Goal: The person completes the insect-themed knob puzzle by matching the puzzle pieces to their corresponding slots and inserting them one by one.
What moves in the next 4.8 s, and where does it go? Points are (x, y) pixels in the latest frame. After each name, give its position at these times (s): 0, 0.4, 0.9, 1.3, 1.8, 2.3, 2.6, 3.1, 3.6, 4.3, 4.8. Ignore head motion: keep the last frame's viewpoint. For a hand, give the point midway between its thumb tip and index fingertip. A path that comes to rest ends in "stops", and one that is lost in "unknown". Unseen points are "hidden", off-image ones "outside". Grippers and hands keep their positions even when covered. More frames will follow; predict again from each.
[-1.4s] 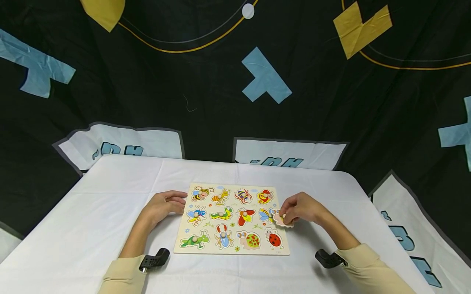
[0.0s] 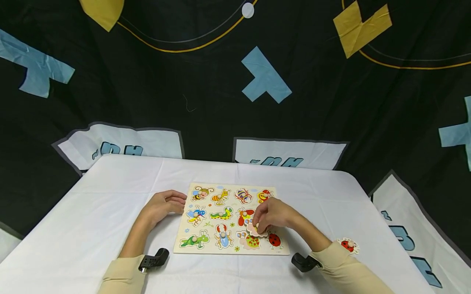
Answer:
snail puzzle piece: (257, 229) (251, 235) (249, 240) stops
right hand: (252, 227) (247, 233) (244, 239) (244, 240) (244, 240) (244, 240) (244, 239) (252, 236) (264, 230) (281, 225) (295, 223)

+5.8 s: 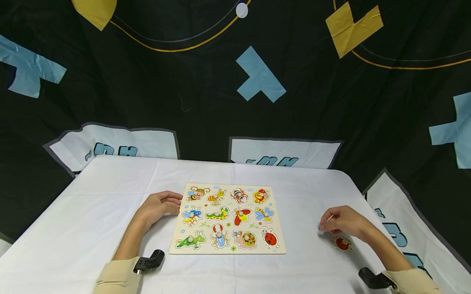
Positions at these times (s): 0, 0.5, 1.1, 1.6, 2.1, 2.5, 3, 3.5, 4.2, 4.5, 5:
red ladybug puzzle piece: (342, 243) (342, 243) (343, 244) (343, 244) (342, 244) (342, 244) (338, 241) (326, 234) (304, 227) (295, 226) (283, 228)
right hand: (315, 226) (327, 229) (334, 236) (337, 238) (336, 240) (336, 240) (332, 236) (321, 229) (297, 223) (288, 223) (275, 224)

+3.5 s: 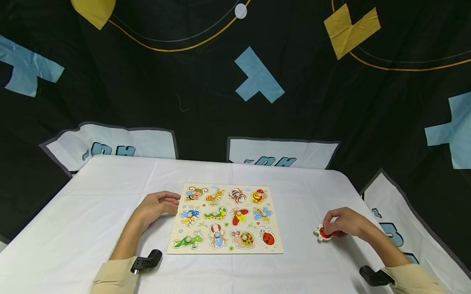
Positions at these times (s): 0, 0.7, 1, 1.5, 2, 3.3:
red ladybug puzzle piece: (324, 234) (302, 227) (293, 226) (281, 228) (272, 232) hidden
right hand: (318, 229) (295, 223) (286, 223) (273, 224) (263, 229) unknown

